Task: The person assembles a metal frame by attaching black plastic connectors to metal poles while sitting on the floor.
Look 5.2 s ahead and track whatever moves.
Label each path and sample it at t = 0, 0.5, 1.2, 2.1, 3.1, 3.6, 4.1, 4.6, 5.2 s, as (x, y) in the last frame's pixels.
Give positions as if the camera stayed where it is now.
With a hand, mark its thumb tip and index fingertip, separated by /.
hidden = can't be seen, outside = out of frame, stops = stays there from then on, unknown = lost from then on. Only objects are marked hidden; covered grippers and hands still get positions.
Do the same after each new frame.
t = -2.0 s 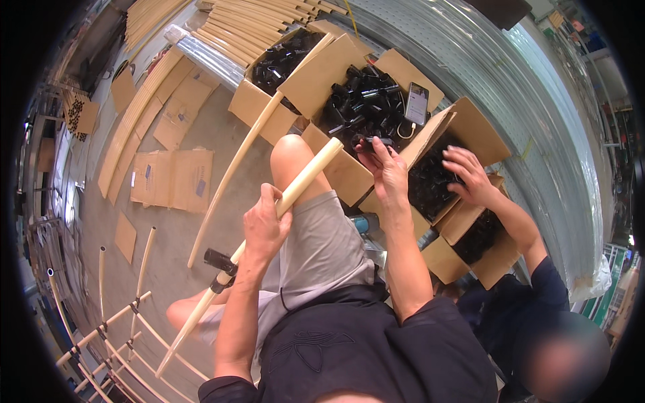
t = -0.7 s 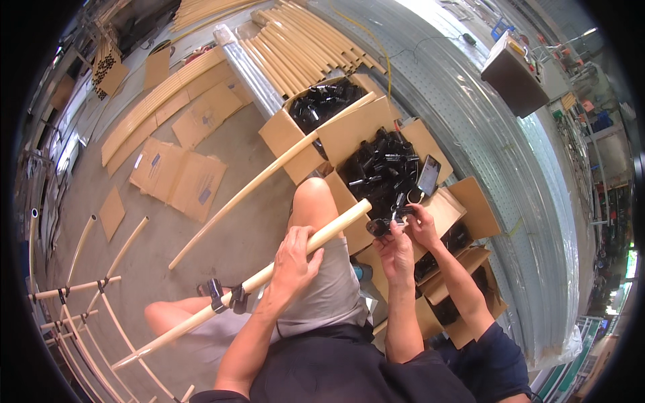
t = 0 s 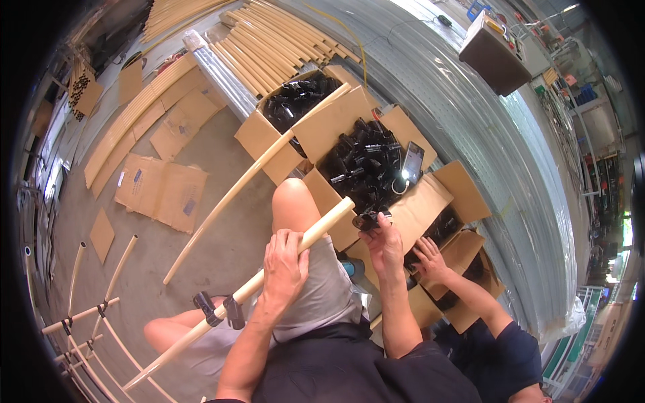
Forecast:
beige pole with black connectors: (249, 288) (232, 304) (218, 316) (234, 312) (252, 283) (270, 271) stops
black pipe connector: (370, 220) (370, 216) hidden (368, 209) (376, 222) (382, 202) (376, 180) (372, 173) (373, 174)
left hand: (305, 252)/(301, 236) (314, 247)/(309, 238) (346, 221)/(338, 214) (316, 250)/(312, 236) (310, 248)/(306, 230) (340, 206)/(337, 201) (362, 179)/(362, 175) stops
right hand: (383, 216)/(373, 214) (382, 206)/(372, 207) (377, 177)/(366, 188) (368, 197)/(359, 188) (380, 203)/(376, 202) (386, 197)/(383, 191) (378, 178)/(378, 171) stops

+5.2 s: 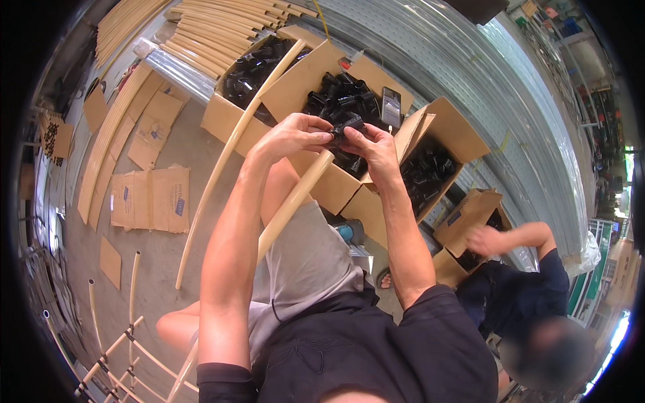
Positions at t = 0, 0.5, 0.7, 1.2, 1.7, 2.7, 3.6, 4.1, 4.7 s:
beige pole with black connectors: (257, 256) (257, 256) (257, 256) (257, 256) (257, 256) (257, 256) (257, 256) (257, 256) (242, 286)
black pipe connector: (345, 129) (340, 135) (340, 137) (337, 134) (336, 133) (347, 138) (346, 149) (342, 158) (333, 169)
left hand: (331, 135)/(332, 130) (315, 145)/(324, 133) (323, 137)/(328, 134) (329, 121)/(324, 126) (327, 122)/(321, 128) (328, 146)/(338, 131) (321, 152)/(338, 139) (324, 171)/(334, 150) (313, 185)/(324, 152)
right hand: (348, 129)/(347, 127) (338, 140)/(343, 130) (336, 142)/(342, 129) (331, 143)/(338, 126) (330, 143)/(337, 129) (342, 148)/(348, 132) (340, 161)/(350, 142) (337, 169)/(349, 150) (320, 178)/(328, 157)

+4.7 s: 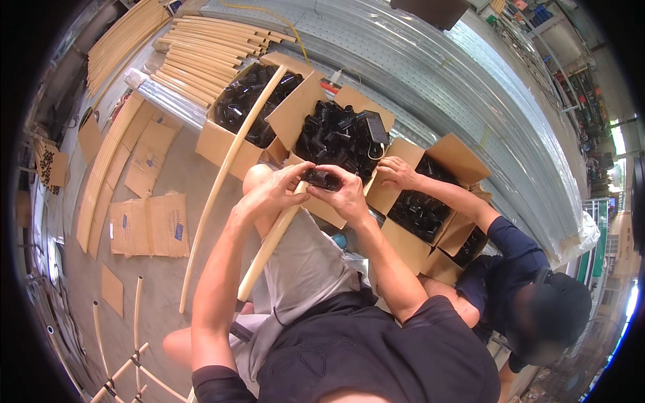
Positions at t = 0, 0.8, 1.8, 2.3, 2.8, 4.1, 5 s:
beige pole with black connectors: (246, 287) (246, 290) (244, 264) (229, 273) (221, 260) (227, 261) (231, 269)
black pipe connector: (321, 178) (326, 181) (285, 189) (288, 189) (284, 189) (307, 191) (298, 192)
cardboard box of connectors: (254, 107) (254, 107) (254, 107) (254, 107) (254, 107) (275, 120) (286, 126)
cardboard box of connectors with phone: (338, 143) (338, 143) (350, 142) (357, 143) (347, 146) (358, 156) (358, 156)
left hand: (305, 195)/(311, 165) (317, 193)/(318, 167) (278, 203)/(272, 175) (280, 202)/(276, 174) (276, 202)/(272, 175) (297, 204)/(295, 174) (285, 204)/(283, 176)
right hand: (310, 187)/(315, 168) (319, 189)/(328, 171) (280, 153)/(294, 112) (300, 162)/(303, 145) (297, 155)/(301, 155) (321, 146)/(322, 147) (299, 189)/(297, 177)

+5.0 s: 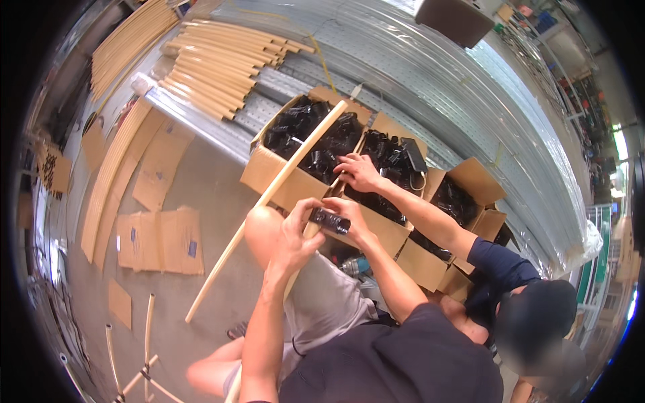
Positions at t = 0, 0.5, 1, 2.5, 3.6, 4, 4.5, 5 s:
beige pole with black connectors: (272, 307) (262, 338) (256, 343) (267, 323) (281, 313) (278, 309) (287, 308) (271, 321)
black pipe connector: (330, 220) (337, 222) (338, 218) (333, 239) (334, 251) (327, 254) stops
left hand: (321, 236)/(319, 207) (327, 238)/(326, 206) (291, 301)/(276, 282) (308, 266)/(297, 248) (321, 260)/(322, 228) (312, 260)/(313, 233) (320, 266)/(318, 241) (315, 267)/(312, 242)
right hand: (327, 213)/(324, 201) (331, 230)/(336, 211) (333, 224)/(339, 206) (331, 248)/(337, 230) (334, 263)/(340, 240) (325, 264)/(331, 243) (418, 216)/(428, 217) (422, 223)/(425, 225)

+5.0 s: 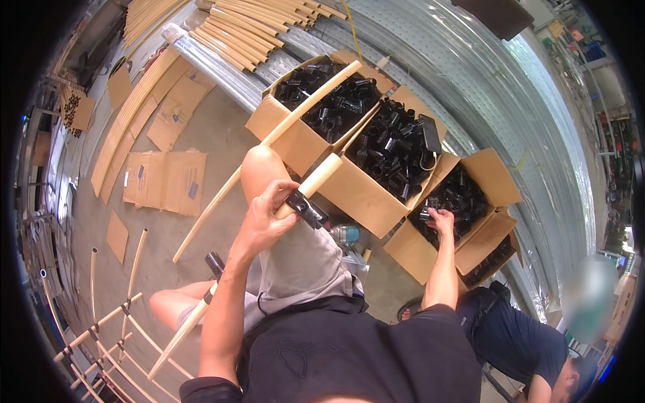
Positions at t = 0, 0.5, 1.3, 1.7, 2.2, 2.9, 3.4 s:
beige pole with black connectors: (236, 262) (253, 248) (242, 260) (242, 258) (242, 256) (239, 260) (236, 269)
black pipe connector: hidden hidden (389, 203) (346, 207) (337, 206) (404, 207) hidden
left hand: (294, 216)/(297, 189) (297, 215)/(298, 190) (301, 215)/(302, 190) (300, 215)/(302, 190) (298, 218)/(302, 191) (300, 217)/(302, 189) (306, 215)/(310, 185)
right hand: (428, 207)/(431, 211) (436, 210)/(446, 210) (390, 211)/(391, 207) (355, 200)/(352, 205) (347, 196)/(345, 204) (414, 197)/(409, 200) (443, 209)/(450, 211)

